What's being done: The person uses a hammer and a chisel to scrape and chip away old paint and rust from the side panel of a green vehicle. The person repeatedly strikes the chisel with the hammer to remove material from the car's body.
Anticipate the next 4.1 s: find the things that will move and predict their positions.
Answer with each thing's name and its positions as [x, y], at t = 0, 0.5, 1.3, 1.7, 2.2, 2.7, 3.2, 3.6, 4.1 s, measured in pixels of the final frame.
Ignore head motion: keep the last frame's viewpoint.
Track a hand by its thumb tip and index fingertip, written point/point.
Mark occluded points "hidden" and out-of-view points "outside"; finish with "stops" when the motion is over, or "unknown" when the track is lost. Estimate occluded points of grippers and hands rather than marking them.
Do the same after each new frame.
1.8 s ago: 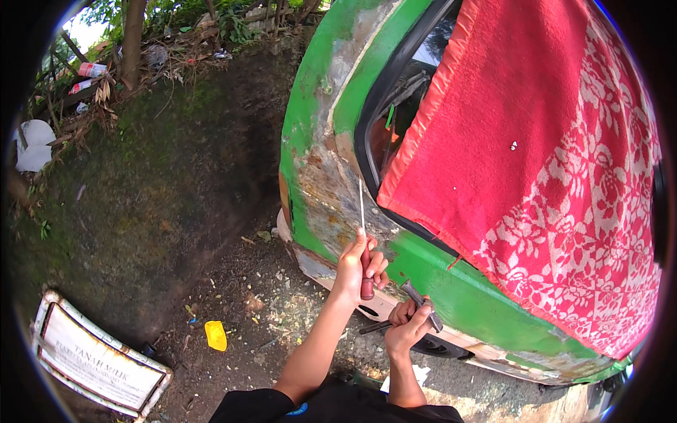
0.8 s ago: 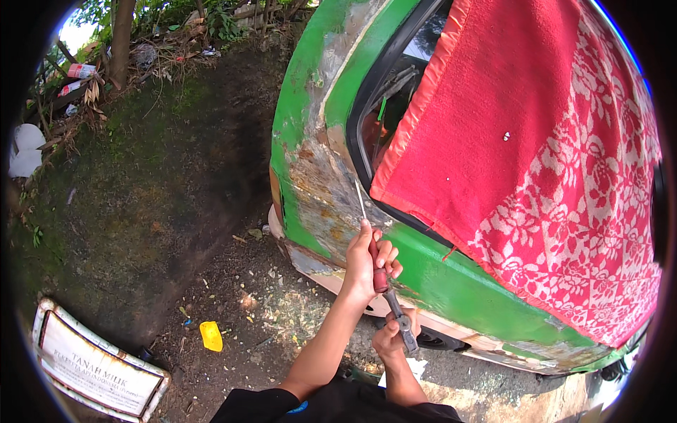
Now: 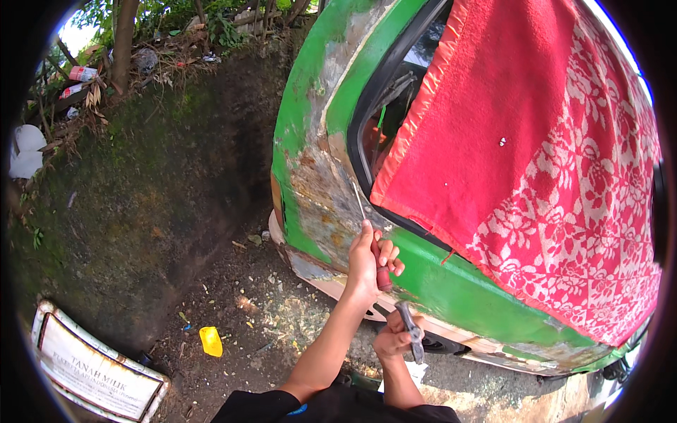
red-handled screwdriver (chisel): [373, 243] [362, 242] [365, 258] [371, 250] [386, 241] [374, 231] [377, 247] [375, 248] [370, 244]
steel hammer: [413, 332] [405, 317] [405, 321] [409, 322] [423, 330] [437, 327] [425, 318] [427, 319] [386, 331]
left hand: [360, 219]/[379, 235] [353, 220]/[369, 238] [357, 232]/[371, 253] [363, 224]/[378, 242] [376, 215]/[392, 231] [364, 207]/[378, 221] [371, 221]/[384, 236] [369, 223]/[383, 238] [366, 217]/[377, 234]
right hand: [398, 325]/[394, 321] [401, 319]/[392, 320] [404, 323]/[395, 325] [403, 325]/[395, 325] [410, 332]/[409, 324] [429, 331]/[423, 326] [418, 317]/[406, 324] [422, 320]/[408, 325] [359, 328]/[386, 326]

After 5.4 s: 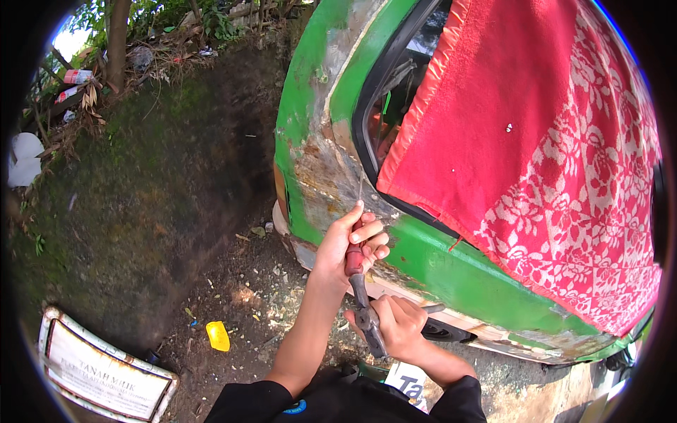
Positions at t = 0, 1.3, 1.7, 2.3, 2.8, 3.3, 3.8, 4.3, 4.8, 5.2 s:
red-handled screwdriver (chisel): [357, 227] [359, 234] [362, 233] [368, 231] [365, 232] [372, 227] [373, 236] [373, 234] [370, 235] [367, 234]
steel hammer: [366, 318] [377, 334] [385, 332] [378, 321] [391, 359] [395, 337] [414, 334] [407, 352] [397, 332] [401, 340]
left hand: [359, 200]/[364, 219] [362, 207]/[370, 225] [363, 206]/[369, 225] [366, 204]/[373, 221] [363, 203]/[371, 221] [368, 201]/[375, 222] [371, 211]/[377, 229] [369, 208]/[377, 227] stops
right hand: [346, 315]/[380, 317] [356, 330]/[381, 330] [358, 328]/[388, 329] [357, 322]/[390, 325] [360, 344]/[398, 345] [370, 325]/[395, 332] [388, 325]/[407, 333] [378, 330]/[407, 341] [375, 320]/[394, 329] [376, 327]/[398, 336]

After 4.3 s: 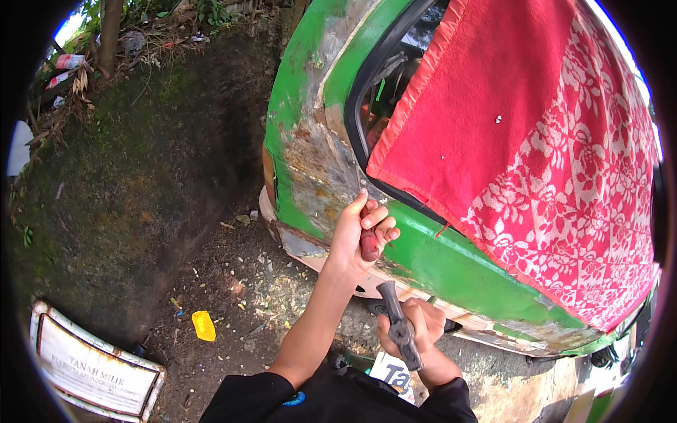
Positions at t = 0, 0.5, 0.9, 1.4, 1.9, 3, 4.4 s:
steel hammer: [401, 331] [390, 311] [395, 319] [398, 317] [393, 348] [382, 342] [387, 321]
right hand: [372, 309]/[400, 320] [368, 299]/[388, 309] [370, 305]/[391, 314] [373, 305]/[394, 314] [367, 319]/[395, 325] [357, 324]/[385, 332] [360, 309]/[387, 305]

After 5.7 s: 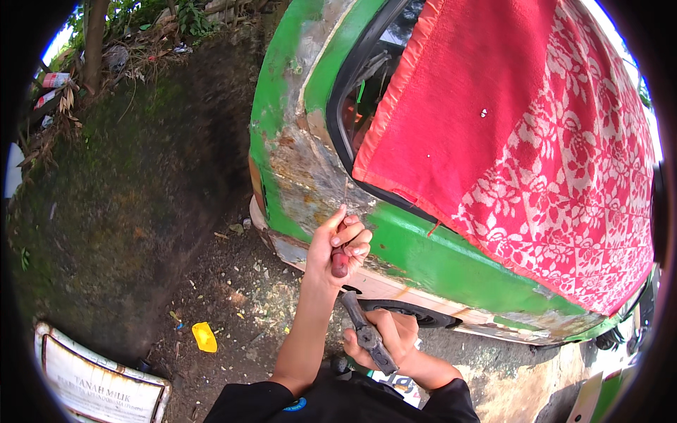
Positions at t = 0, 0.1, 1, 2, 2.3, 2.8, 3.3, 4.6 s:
red-handled screwdriver (chisel): [342, 229] [343, 232] [342, 228] [347, 225] [344, 226] [371, 225] [355, 229] [354, 227]
steel hammer: [368, 336] [368, 335] [349, 350] [350, 314] [354, 317] [393, 338] [393, 328] [365, 319]
left hand: [342, 206]/[344, 222] [342, 207]/[346, 223] [344, 202]/[348, 219] [348, 202]/[350, 219] [344, 201]/[347, 220] [360, 203]/[372, 219] [351, 203]/[360, 222] [355, 199]/[359, 218]
right hand: [345, 328]/[365, 322] [343, 327]/[365, 321] [331, 332]/[363, 335] [341, 305]/[365, 314] [352, 313]/[364, 312] [371, 322]/[390, 332] [372, 313]/[387, 321] [353, 299]/[373, 309]

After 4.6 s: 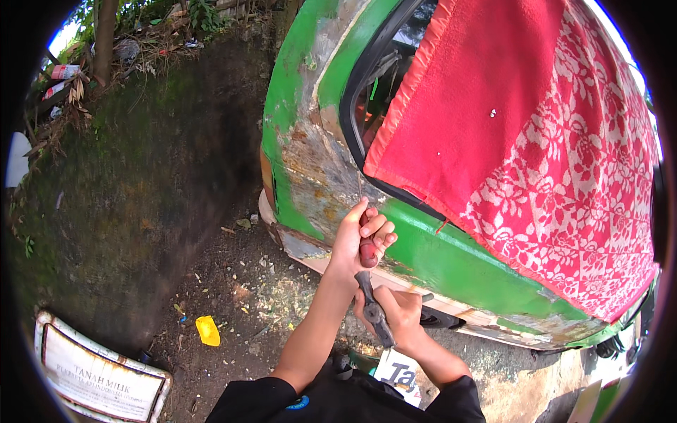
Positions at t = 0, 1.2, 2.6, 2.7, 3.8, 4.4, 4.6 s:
steel hammer: [372, 312] [372, 309] [374, 329] [376, 328] [378, 340] [365, 313] [372, 331]
left hand: [365, 193]/[369, 212] [364, 198]/[367, 215] [364, 210]/[367, 226] [364, 209]/[366, 226] [358, 207]/[360, 223] stops
right hand: [360, 292]/[380, 303] [363, 293]/[383, 304] [361, 312]/[380, 322] [361, 312]/[381, 321] [360, 323]/[386, 332] [358, 306]/[369, 303] [356, 313]/[375, 321]

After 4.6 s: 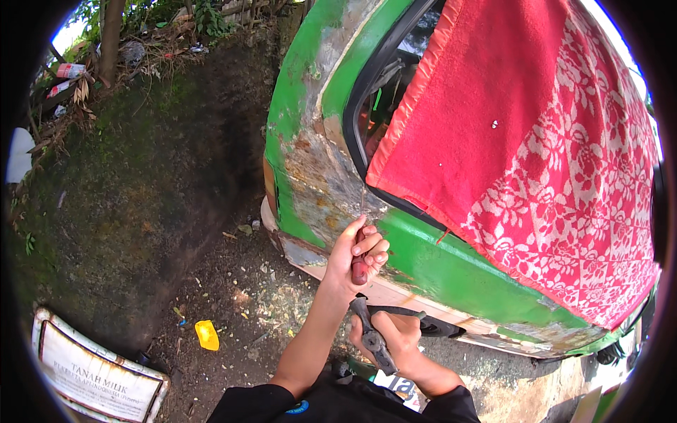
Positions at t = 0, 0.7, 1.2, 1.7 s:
steel hammer: [372, 339] [373, 339] [388, 331] [408, 318]
left hand: [362, 215]/[364, 231] [359, 214]/[361, 230] [365, 227]/[368, 245] [368, 232]/[371, 244]
right hand: [356, 322]/[375, 330] [356, 320]/[377, 329] [368, 312]/[386, 324] [391, 300]/[401, 312]

